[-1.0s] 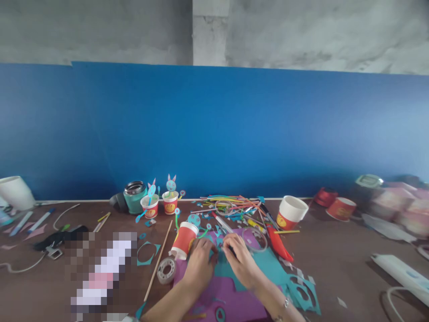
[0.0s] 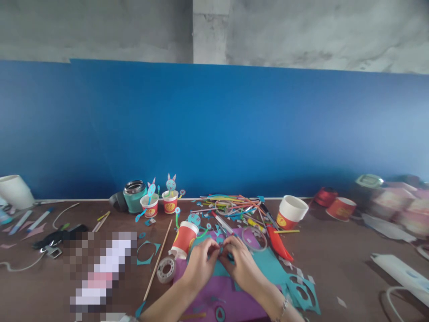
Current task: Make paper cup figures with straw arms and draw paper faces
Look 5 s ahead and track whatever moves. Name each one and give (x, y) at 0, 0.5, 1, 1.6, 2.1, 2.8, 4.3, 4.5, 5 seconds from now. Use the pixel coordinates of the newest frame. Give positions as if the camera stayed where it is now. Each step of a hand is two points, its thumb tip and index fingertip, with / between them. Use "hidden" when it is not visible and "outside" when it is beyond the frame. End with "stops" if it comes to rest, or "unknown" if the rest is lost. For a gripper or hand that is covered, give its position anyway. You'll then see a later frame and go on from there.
red paper cup figure with green straw arms and teal face: (185, 238) (185, 238) (185, 238) (185, 238) (185, 238) (185, 238) (188, 234) (189, 233) (206, 255)
small teal and purple paper ear: (221, 246) (220, 245) (220, 244) (220, 247) (220, 247) (221, 247) (228, 236) (229, 237) (227, 219)
left hand: (218, 250)/(220, 253) (218, 247)/(218, 244) (216, 246)/(217, 253) (217, 246)/(219, 252) (218, 246)/(220, 253) (219, 247)/(221, 254) (189, 235)/(179, 215) (188, 238)/(179, 218) (201, 267)/(198, 232)
right hand: (223, 255)/(222, 259) (222, 252)/(223, 257) (225, 246)/(222, 249) (220, 246)/(222, 258) (220, 247)/(221, 258) (220, 247)/(222, 258) (229, 235)/(231, 241) (231, 235)/(233, 240) (229, 216)/(230, 220)

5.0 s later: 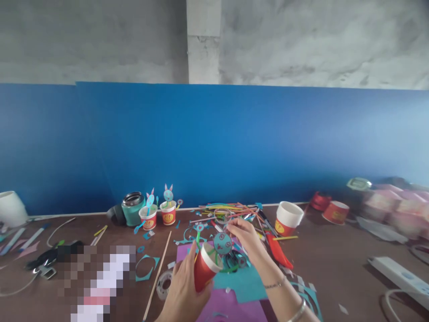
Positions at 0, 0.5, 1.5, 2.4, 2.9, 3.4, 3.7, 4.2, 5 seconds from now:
red paper cup figure with green straw arms and teal face: (206, 266) (205, 265) (205, 266) (205, 266) (191, 250) (188, 244) (187, 249) stops
thin roll of double-sided tape: (253, 246) (253, 246) (253, 246) (253, 246) (253, 246) (253, 246) (246, 241) (245, 242) (232, 238)
small teal and purple paper ear: (225, 227) (222, 227) (223, 226) (221, 229) (194, 218) hidden hidden hidden hidden
left hand: (201, 280)/(197, 243) (202, 279)/(196, 243) (201, 278)/(195, 242) (201, 279)/(192, 242) (194, 254)/(173, 233) (211, 251)/(213, 247) (222, 256)/(226, 257) (220, 254)/(224, 256) (225, 245)/(224, 233)
right hand: (227, 225)/(228, 229) (224, 228)/(225, 230) (224, 226)/(225, 229) (223, 231)/(224, 223) (236, 237)/(231, 236) (238, 261)/(231, 253) (252, 247)/(243, 246) (253, 251)/(249, 251) (235, 245)/(229, 245)

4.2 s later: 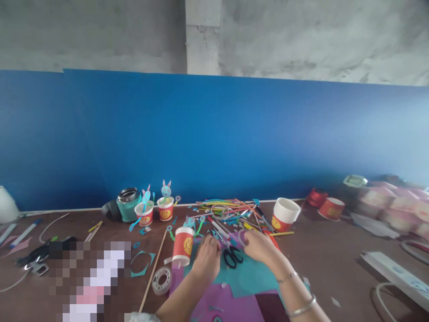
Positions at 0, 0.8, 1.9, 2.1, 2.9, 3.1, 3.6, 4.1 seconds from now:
thin roll of double-sided tape: (243, 238) (230, 235) (230, 231) (231, 230) (232, 229) (233, 229) (233, 233) (234, 235)
left hand: (216, 250)/(220, 251) (222, 241)/(221, 229) (217, 238)/(220, 229) (218, 239)/(220, 230) (222, 242)/(228, 231) (224, 244)/(230, 237) (222, 242)/(224, 228) (223, 243)/(229, 244)
right hand: (250, 247)/(246, 247) (232, 241)/(226, 241) (233, 242)/(228, 243) (233, 243)/(228, 244) (233, 243)/(227, 239) (234, 243)/(227, 238) (232, 242)/(227, 244) (231, 244)/(226, 246)

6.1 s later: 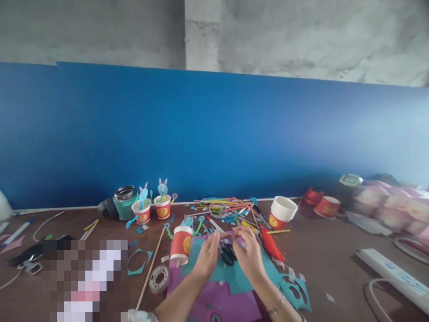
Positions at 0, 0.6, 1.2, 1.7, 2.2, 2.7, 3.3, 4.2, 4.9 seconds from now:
small teal and purple paper ear: (219, 236) (221, 236) stops
left hand: (218, 231)/(228, 235) (227, 251)/(221, 222) (222, 233)/(220, 240) (222, 234)/(229, 235) (222, 234)/(226, 235) (219, 235)/(223, 235) (219, 236)/(225, 236) (223, 239)/(229, 237) (220, 235)/(226, 232)
right hand: (233, 236)/(233, 241) (216, 253)/(222, 243) (232, 235)/(242, 231) (227, 238)/(236, 232) (228, 237)/(227, 240) (232, 241)/(226, 240) (230, 241)/(227, 243) (232, 239)/(229, 242) (229, 242)/(227, 247)

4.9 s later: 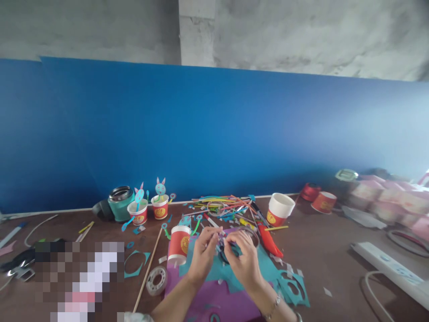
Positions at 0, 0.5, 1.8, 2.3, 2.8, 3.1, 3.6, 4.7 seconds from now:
red paper cup figure with green straw arms and teal face: (178, 243) (178, 243) (178, 243) (178, 243) (178, 243) (178, 243) (178, 243) (197, 247)
small teal and purple paper ear: (222, 236) (220, 237) (219, 235) (223, 236) (219, 235) (218, 234) (221, 236) (228, 215)
left hand: (218, 234)/(224, 231) (218, 234)/(225, 239) (219, 235)/(226, 235) (222, 238)/(228, 233) (215, 232)/(222, 231) (214, 232)/(223, 236) (220, 234)/(227, 240) (199, 255)/(181, 226)
right hand: (227, 241)/(225, 246) (224, 241)/(222, 246) (225, 237)/(227, 241) (227, 240)/(223, 243) (229, 238)/(226, 243) (236, 239)/(231, 238) (226, 242)/(220, 242) (230, 216)/(231, 221)

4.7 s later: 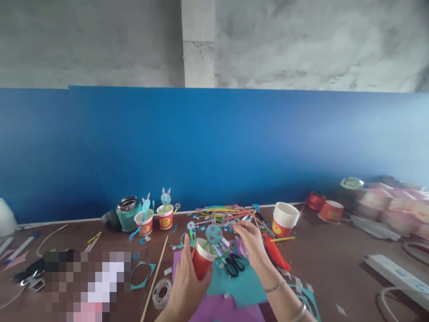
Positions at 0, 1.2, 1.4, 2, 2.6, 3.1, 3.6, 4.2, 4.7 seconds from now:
red paper cup figure with green straw arms and teal face: (202, 258) (206, 263) (206, 263) (209, 265) (213, 267) (196, 252) (211, 259) (207, 271) (203, 273)
small teal and purple paper ear: hidden hidden hidden hidden hidden (188, 215) (203, 218) (192, 227) (189, 220)
small teal and purple paper ear: (232, 224) (223, 226) (222, 226) (222, 227) (224, 227) (196, 212) (211, 216) (201, 224) (197, 217)
left hand: (204, 266)/(187, 236) (208, 270)/(191, 240) (208, 271)/(191, 240) (211, 273)/(194, 242) (214, 284)/(197, 246) (208, 259)/(190, 236) (194, 249)/(198, 250) (192, 248)/(201, 245) (192, 246)/(194, 245)
right hand: (234, 226)/(236, 231) (224, 228)/(228, 231) (222, 228)/(227, 231) (223, 229)/(230, 224) (223, 231)/(226, 220) (217, 232)/(219, 218) (212, 256)/(207, 247) (209, 266)/(202, 266) (204, 270)/(204, 259)

